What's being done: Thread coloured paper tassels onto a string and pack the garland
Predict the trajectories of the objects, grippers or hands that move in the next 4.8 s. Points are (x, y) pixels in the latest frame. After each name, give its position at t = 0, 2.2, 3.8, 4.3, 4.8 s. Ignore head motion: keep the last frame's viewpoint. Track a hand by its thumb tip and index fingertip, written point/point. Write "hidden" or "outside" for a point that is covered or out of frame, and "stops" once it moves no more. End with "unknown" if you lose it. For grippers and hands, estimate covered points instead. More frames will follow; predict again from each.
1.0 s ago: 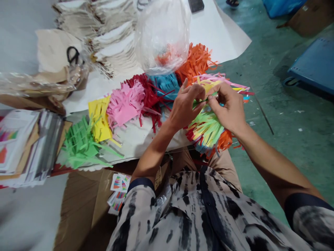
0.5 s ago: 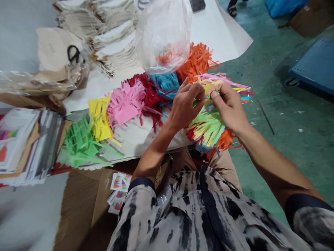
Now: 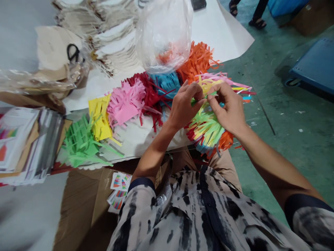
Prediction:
multicoloured paper tassel bundle: (213, 114) (210, 129) hidden hidden hidden
white string: hidden (242, 130) outside (183, 118) (299, 178)
left hand: (200, 99)/(207, 93) (231, 130)/(225, 115) unknown
right hand: (207, 95)/(203, 93) (255, 113)/(244, 104) outside (282, 148)/(284, 155) outside/(297, 105)

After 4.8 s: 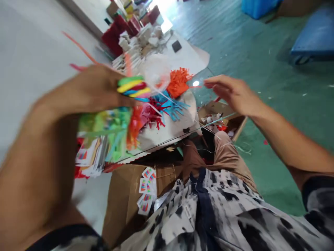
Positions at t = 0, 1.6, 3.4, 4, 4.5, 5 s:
multicoloured paper tassel bundle: (117, 108) (166, 109) (176, 110) (172, 111) (142, 114) (167, 120)
white string: (214, 121) (185, 124) (192, 123) (190, 124) (174, 117) (174, 107)
right hand: (210, 89)/(201, 86) (158, 90)/(176, 92) (166, 104)/(177, 104) (162, 107)/(168, 103) (171, 116)/(178, 119) (156, 99)/(165, 101)

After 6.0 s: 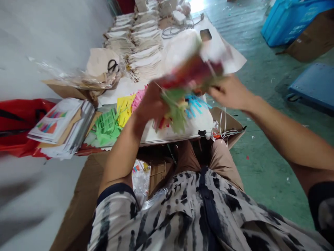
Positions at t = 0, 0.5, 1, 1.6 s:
multicoloured paper tassel bundle: (180, 87) (167, 77) (106, 73) (148, 91)
white string: (222, 119) (194, 98) (184, 92) (177, 113)
left hand: (183, 95)/(178, 96) (175, 82)/(160, 84) (125, 80)/(119, 80) (161, 90)/(163, 91)
right hand: (197, 93)/(202, 101) (193, 105)/(197, 111) (226, 104)/(226, 103) (187, 123)/(190, 127)

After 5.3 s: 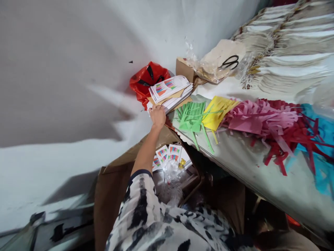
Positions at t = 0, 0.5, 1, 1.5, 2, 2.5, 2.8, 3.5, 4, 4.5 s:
white printed card package: (169, 89) (169, 85) (191, 75) (306, 132) (314, 189) (297, 177) (316, 173) outside outside outside
left hand: (164, 109)/(166, 108) (158, 94)/(157, 95) (155, 87)/(154, 94) (232, 142)/(226, 135) (273, 122)/(276, 127) (294, 155)/(281, 138) (322, 160)/(303, 136) outside/(311, 155) outside outside

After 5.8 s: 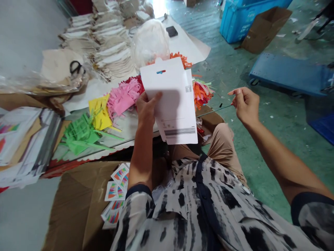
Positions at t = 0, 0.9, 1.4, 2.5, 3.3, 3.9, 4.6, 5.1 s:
white printed card package: (171, 101) (180, 106) (204, 118) (217, 109) (218, 104) (218, 108) (223, 102) (218, 106)
left hand: (163, 91)/(157, 92) (174, 96)/(167, 95) (201, 110)/(195, 109) (220, 102)/(215, 99) (225, 101)/(220, 97) (220, 101)/(215, 98) (222, 96)/(215, 94) (227, 95)/(221, 93)
right hand: (237, 89)/(229, 95) (222, 125)/(217, 125) (230, 108)/(229, 100) (226, 98)/(226, 94) (227, 102)/(234, 101) (230, 95)/(225, 96) (237, 94)/(235, 82) (232, 99)/(231, 95)

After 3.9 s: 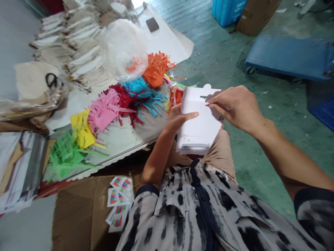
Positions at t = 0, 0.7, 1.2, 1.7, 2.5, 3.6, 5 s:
white printed card package: (199, 120) (203, 114) (199, 118) (202, 118) (207, 110) (174, 126) (151, 122)
left hand: (200, 114)/(197, 107) (201, 109)/(196, 104) (206, 107)/(203, 102) (203, 108)/(199, 103) (196, 104)/(186, 92) (169, 116)/(145, 105) (140, 113)/(130, 102)
right hand: (209, 107)/(207, 107) (216, 106)/(214, 92) (213, 110)/(213, 105) (216, 107)/(210, 100) (218, 104)/(220, 92) (173, 104)/(170, 88) (152, 107)/(147, 100)

